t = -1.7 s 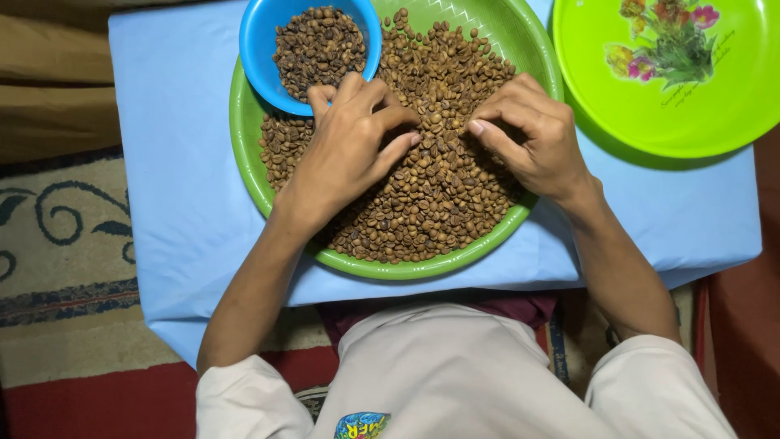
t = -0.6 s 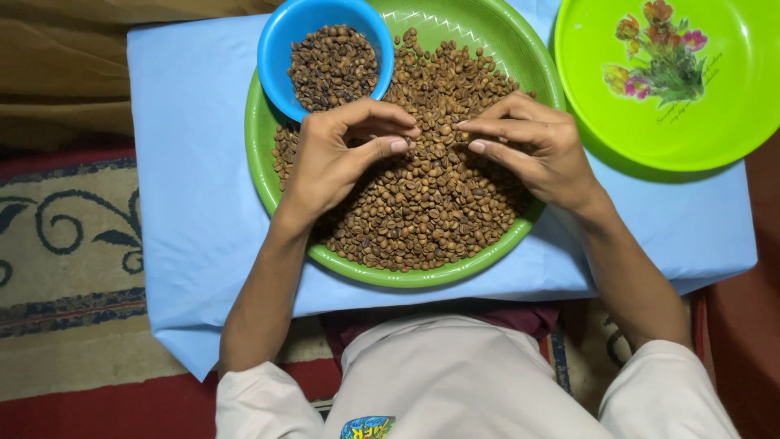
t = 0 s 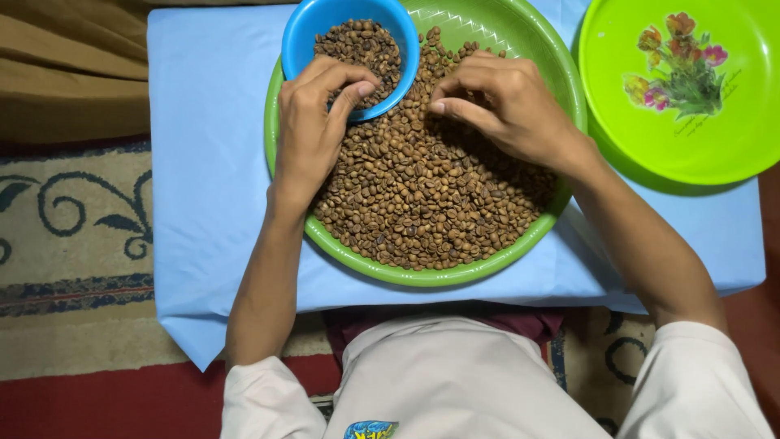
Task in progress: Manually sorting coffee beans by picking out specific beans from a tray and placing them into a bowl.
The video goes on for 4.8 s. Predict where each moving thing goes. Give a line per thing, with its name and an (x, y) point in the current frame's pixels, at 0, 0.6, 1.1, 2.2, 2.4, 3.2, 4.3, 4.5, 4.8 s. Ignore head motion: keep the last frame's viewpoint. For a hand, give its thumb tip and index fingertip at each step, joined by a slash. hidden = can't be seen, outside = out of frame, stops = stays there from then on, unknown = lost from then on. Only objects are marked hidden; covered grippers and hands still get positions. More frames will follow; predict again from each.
left hand: (372, 85)/(374, 80) (345, 87)/(349, 61) (394, 131)/(395, 112) (405, 142)/(428, 108) (407, 145)/(434, 115) (421, 148)/(442, 133) (419, 143)/(430, 127) (429, 161)/(437, 147) (432, 163)/(438, 152)
right hand: (436, 106)/(439, 104) (403, 85)/(401, 77) (465, 150)/(451, 131) (472, 123)/(451, 110) (502, 142)/(460, 114) (540, 138)/(506, 110) (502, 141)/(497, 132) stops

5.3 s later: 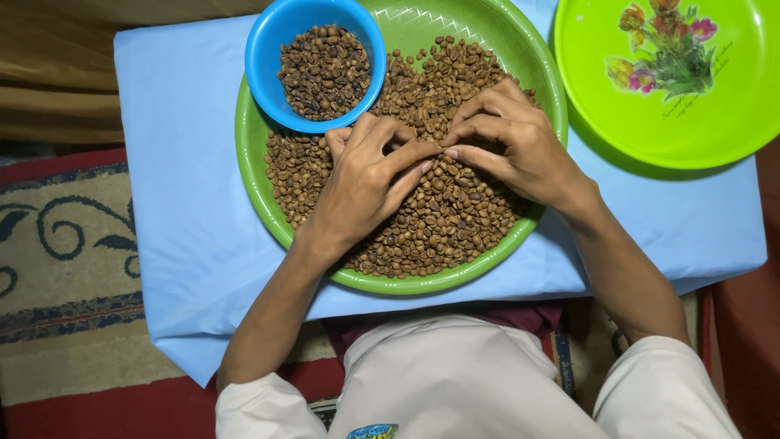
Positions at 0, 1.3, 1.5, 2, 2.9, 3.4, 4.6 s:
brown coffee bean: hidden hidden hidden hidden (418, 148) (313, 79) hidden
left hand: (429, 168)/(437, 151) (421, 169)/(425, 149) (422, 168)/(423, 137) (418, 162)/(424, 144) (416, 157)/(420, 145) (312, 83)/(317, 76) (299, 162)/(290, 127)
right hand: (452, 155)/(452, 142) (473, 156)/(466, 141) (470, 149)/(466, 137) (460, 164)/(451, 148) (464, 153)/(466, 149) (384, 79)/(407, 68) (380, 80)/(372, 88)

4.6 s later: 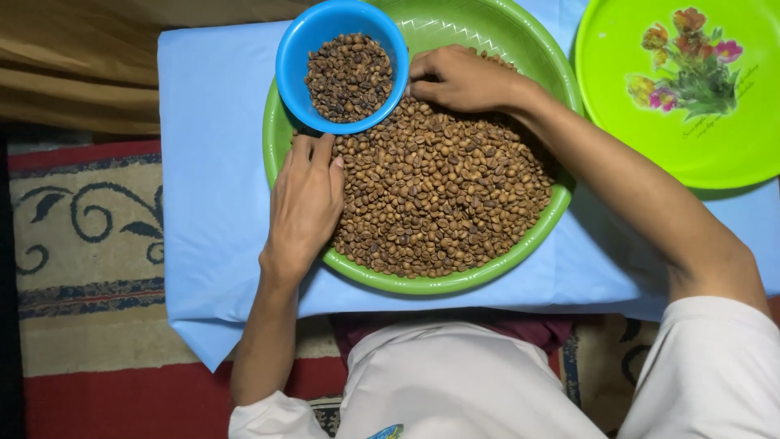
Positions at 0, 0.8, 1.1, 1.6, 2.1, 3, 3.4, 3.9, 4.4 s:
brown coffee bean: hidden hidden hidden hidden hidden (480, 166) (498, 168) (530, 97) (367, 92)
brown coffee bean: hidden hidden hidden hidden hidden (469, 165) (465, 172) (420, 121) (356, 94)
left hand: (337, 161)/(330, 128) (364, 196)/(371, 154) (414, 152)/(433, 125) (454, 152)/(462, 144) (462, 163)/(462, 152) (464, 172)/(465, 159) (468, 177)/(462, 164) (416, 125)/(424, 118) (359, 102)/(349, 86)
right hand: (415, 89)/(406, 97) (533, 135)/(475, 118) (516, 135)/(503, 123) (514, 162)/(496, 146) (488, 170)/(488, 155) (491, 165)/(484, 158) (498, 161)/(495, 161) (540, 96)/(535, 90) (382, 89)/(378, 82)

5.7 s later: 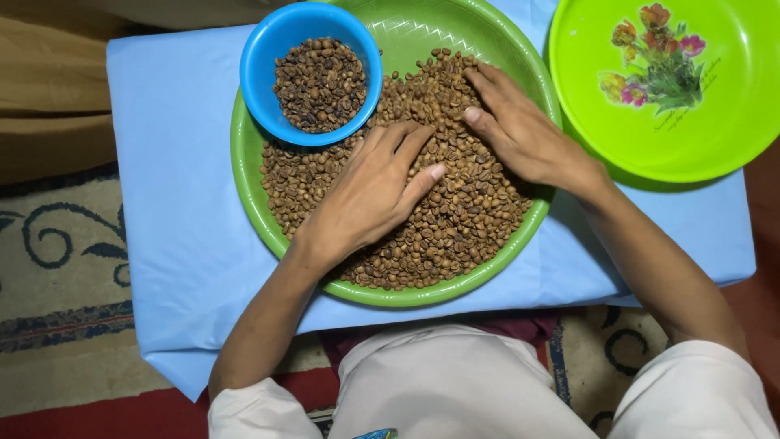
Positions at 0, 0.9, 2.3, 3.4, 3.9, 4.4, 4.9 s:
left hand: (437, 167)/(428, 128) (426, 160)/(415, 130) (382, 155)/(401, 121) (391, 162)/(410, 141) (404, 181)/(418, 168) (426, 190)/(428, 177) (437, 185)/(433, 176)
right hand: (473, 116)/(471, 70) (382, 90)/(381, 87) (509, 111)/(484, 103) (485, 149)/(462, 138) (463, 175)/(459, 168) (471, 161)/(460, 152) (474, 157)/(464, 147)

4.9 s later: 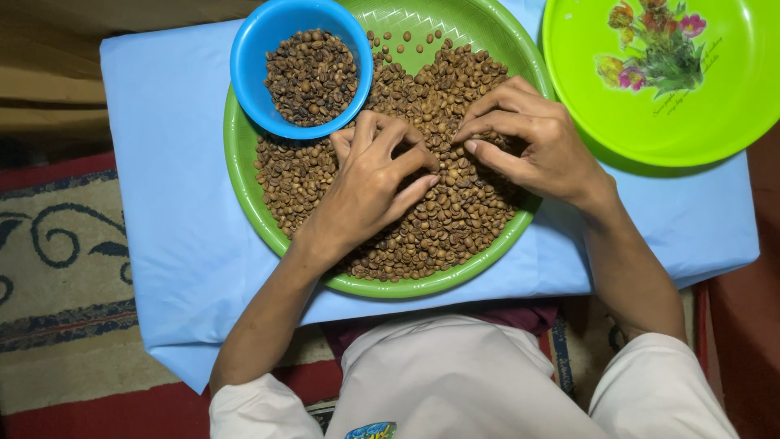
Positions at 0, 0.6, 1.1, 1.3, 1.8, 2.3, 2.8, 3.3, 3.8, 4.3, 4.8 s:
brown coffee bean: hidden hidden hidden hidden hidden (418, 163) (306, 87) hidden hidden hidden hidden
left hand: (435, 179)/(430, 170) (410, 157)/(415, 145) (407, 170)/(408, 152) (415, 178)/(410, 160) (410, 163)/(416, 151) (416, 172)/(419, 157) (298, 90)/(299, 74) (316, 117)/(319, 100) (341, 152)/(344, 134) (312, 157)/(316, 134) (383, 161)/(386, 146)
right hand: (473, 150)/(462, 140) (482, 165)/(474, 154) (477, 158)/(469, 144) (487, 190)/(476, 171) (480, 153)/(473, 143) (455, 159)/(450, 150) (382, 90)/(384, 82) (370, 106)/(369, 95) (404, 146)/(393, 130) (406, 144)/(403, 128) (432, 143)/(415, 130)

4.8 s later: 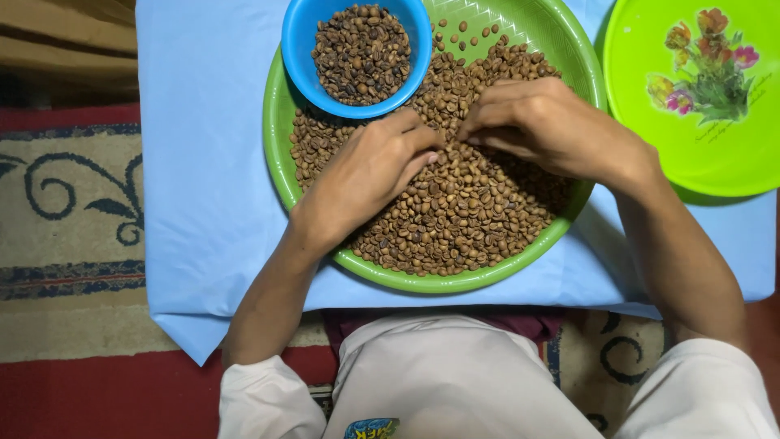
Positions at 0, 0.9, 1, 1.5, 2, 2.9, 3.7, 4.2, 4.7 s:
left hand: (433, 159)/(436, 145) (436, 158)/(477, 116) (445, 163)/(479, 121) (452, 164)/(482, 128) (459, 159)/(475, 116) (466, 175)/(466, 169) (452, 158)/(457, 148) (453, 155)/(461, 138) (448, 151)/(459, 132)
right hand: (485, 147)/(469, 132) (510, 161)/(501, 148) (511, 165)/(502, 150) (512, 158)/(501, 146) (511, 158)/(503, 143) (515, 155)/(512, 141) (498, 171)/(492, 157) (515, 172)/(510, 153) (490, 163)/(486, 149)

